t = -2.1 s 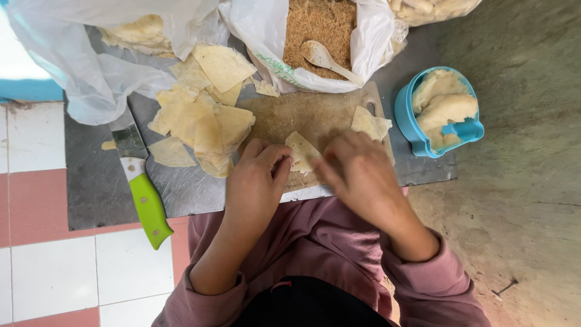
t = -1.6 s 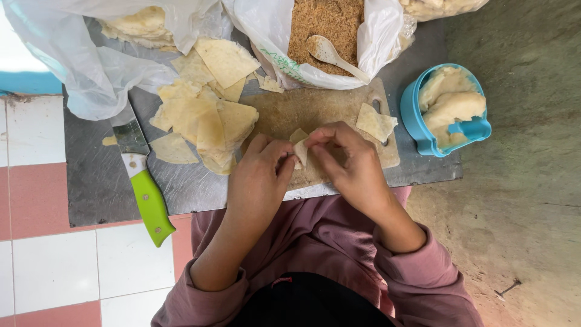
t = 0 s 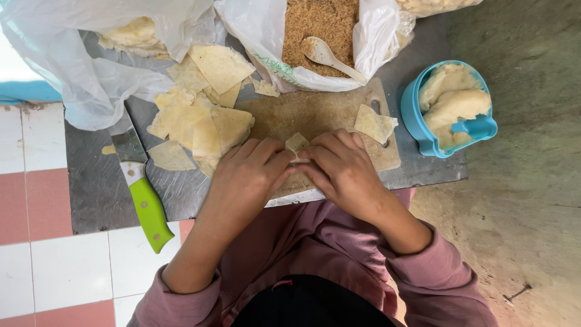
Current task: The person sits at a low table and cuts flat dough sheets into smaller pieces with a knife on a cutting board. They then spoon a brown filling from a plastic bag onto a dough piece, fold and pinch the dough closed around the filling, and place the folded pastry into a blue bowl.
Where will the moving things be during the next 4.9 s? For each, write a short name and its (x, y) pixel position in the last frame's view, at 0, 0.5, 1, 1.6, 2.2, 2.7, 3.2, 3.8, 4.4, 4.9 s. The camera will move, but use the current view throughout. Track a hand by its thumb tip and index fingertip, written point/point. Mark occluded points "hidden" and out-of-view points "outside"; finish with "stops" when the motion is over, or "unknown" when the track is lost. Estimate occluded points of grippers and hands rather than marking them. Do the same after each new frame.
thin dough wrapper: hidden hidden hidden hidden hidden hidden (197, 95) (293, 145) (307, 142) (320, 165)
left hand: (290, 171)/(286, 161) (290, 152)/(288, 148) (293, 168)/(287, 163) (281, 159)/(281, 122) (234, 141)/(204, 105) (224, 127)/(222, 122) (221, 129)/(176, 92) (283, 140)/(281, 120) (287, 140)/(291, 133) (308, 152)/(311, 142)
right hand: (303, 168)/(303, 153) (305, 156)/(305, 148) (308, 172)/(306, 157) (308, 158)/(302, 139) (445, 6)/(474, 10) (297, 104)/(292, 62) (216, 81)/(213, 76) (300, 133)/(289, 133) (339, 149)/(311, 132) (340, 147)/(328, 131)

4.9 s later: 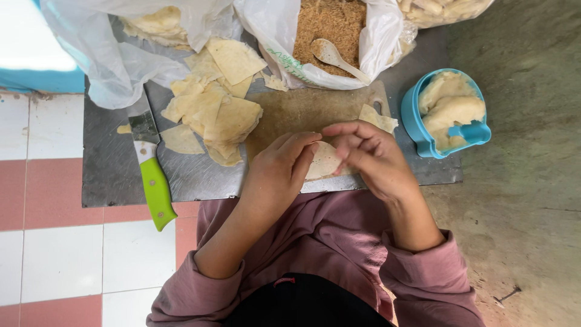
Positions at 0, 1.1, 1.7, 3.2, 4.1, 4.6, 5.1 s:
thin dough wrapper: (322, 160) (315, 137) (315, 137) (315, 137) (314, 138) (315, 143) (314, 144)
small torn dough scrap: (275, 83) (287, 99) (313, 152) (312, 152) (319, 153) stops
left hand: (311, 148)/(315, 139) (268, 89)/(267, 90) (315, 166)/(309, 143) (300, 176)/(301, 152) (299, 157)/(303, 149) (299, 157)/(303, 148) (298, 155)/(304, 143)
right hand: (342, 147)/(330, 131) (333, 136)/(333, 120) (328, 150)/(325, 143) (419, 156)/(430, 147) (338, 147)/(314, 112) (340, 146)/(304, 114) (340, 150)/(306, 124)

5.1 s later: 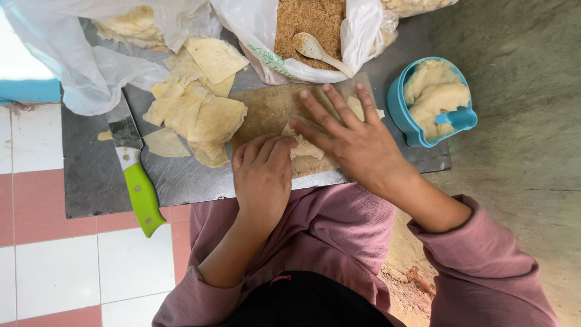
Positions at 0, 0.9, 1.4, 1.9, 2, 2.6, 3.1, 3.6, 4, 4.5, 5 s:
white plastic spoon: (320, 54) (320, 54) (319, 53) (332, 44) (327, 47) (335, 51) (348, 54) (328, 137) (313, 152) (328, 47) (328, 47)
left hand: (288, 152)/(293, 140) (286, 144)/(274, 137) (292, 150)/(282, 143) (286, 148)/(277, 143) (285, 149)/(275, 148) (283, 143)/(279, 138) (281, 142)/(276, 133) (284, 144)/(278, 131) (286, 143)/(279, 129) (294, 141)/(290, 131) (292, 152)/(290, 146)
right hand: (330, 144)/(295, 121) (427, 145)/(427, 142) (351, 88)/(357, 73) (341, 52)/(337, 43) (340, 50)/(335, 43) (366, 45)/(359, 41) (391, 55)/(385, 50) (363, 143)/(359, 139) (334, 186)/(333, 177) (343, 102)/(350, 85) (322, 141)/(318, 132)

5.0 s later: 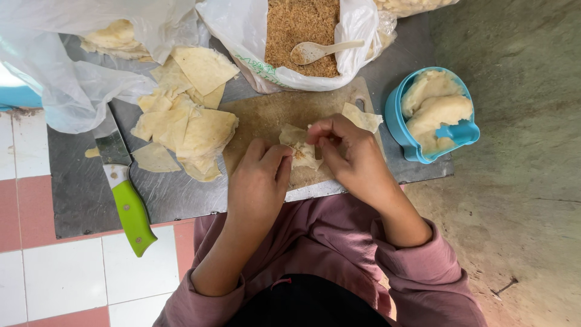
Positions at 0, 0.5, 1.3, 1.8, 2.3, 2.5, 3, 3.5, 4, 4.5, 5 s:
thin dough wrapper: (300, 147) (296, 146) (294, 145) (294, 143) (291, 143) (290, 142) (296, 139) (290, 144) (286, 139) (293, 135) (290, 132)
left hand: (289, 158)/(287, 152) (291, 158)/(291, 146) (295, 174)/(293, 157) (293, 152)/(289, 147) (289, 165)/(284, 156) (285, 150)/(278, 148) (290, 151)/(285, 147) (284, 155)/(279, 142) (282, 149)/(278, 137) (280, 145)/(281, 135) (274, 152)/(275, 120)
right hand: (320, 146)/(316, 136) (309, 161)/(310, 148) (305, 156)/(307, 150) (304, 151)/(305, 143) (301, 159)/(298, 150) (296, 146)/(298, 139) (302, 141)/(304, 134) (294, 151)/(292, 133) (291, 148)/(287, 126) (291, 144)/(289, 118) (292, 139)/(283, 105)

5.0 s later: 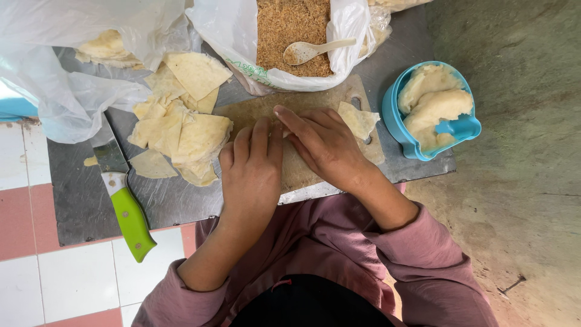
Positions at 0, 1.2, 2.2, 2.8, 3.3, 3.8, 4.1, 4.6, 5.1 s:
thin dough wrapper: hidden hidden (283, 142) (290, 130) (304, 142) (299, 158) (295, 164) (296, 169) (315, 166)
left hand: (273, 154)/(273, 122) (176, 156)/(162, 139) (272, 151)/(271, 142) (286, 153)/(296, 129) (287, 156)/(280, 151) (284, 162)/(272, 138) (277, 165)/(266, 148) (281, 167)/(271, 158) (309, 161)/(300, 152)

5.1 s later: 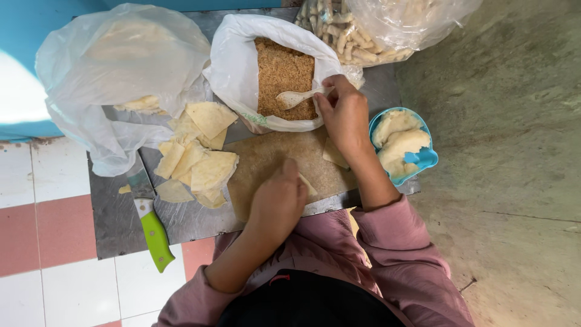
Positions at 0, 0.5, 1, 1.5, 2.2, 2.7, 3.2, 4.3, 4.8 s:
thin dough wrapper: (307, 185) (293, 170) (293, 170) (295, 169) (300, 168) (299, 171) (295, 171) (293, 166) (290, 165)
white plastic spoon: (301, 96) (295, 98) (320, 111) (306, 174) (301, 77) (296, 87) stops
left hand: (302, 181)/(294, 173) (276, 173)/(270, 166) (274, 181)/(269, 167) (274, 179)/(267, 163) (284, 174)/(282, 161) (287, 183)/(287, 176) (290, 183)/(289, 174) (287, 170)/(280, 169) (286, 176)/(281, 173)
right hand: (319, 96)/(329, 85) (307, 97)/(306, 95) (346, 104)/(340, 105) (327, 186)/(325, 183) (319, 115)/(319, 94) (313, 173)/(322, 170) (309, 169)/(304, 158) (304, 172)/(303, 166) (298, 172)/(299, 168)

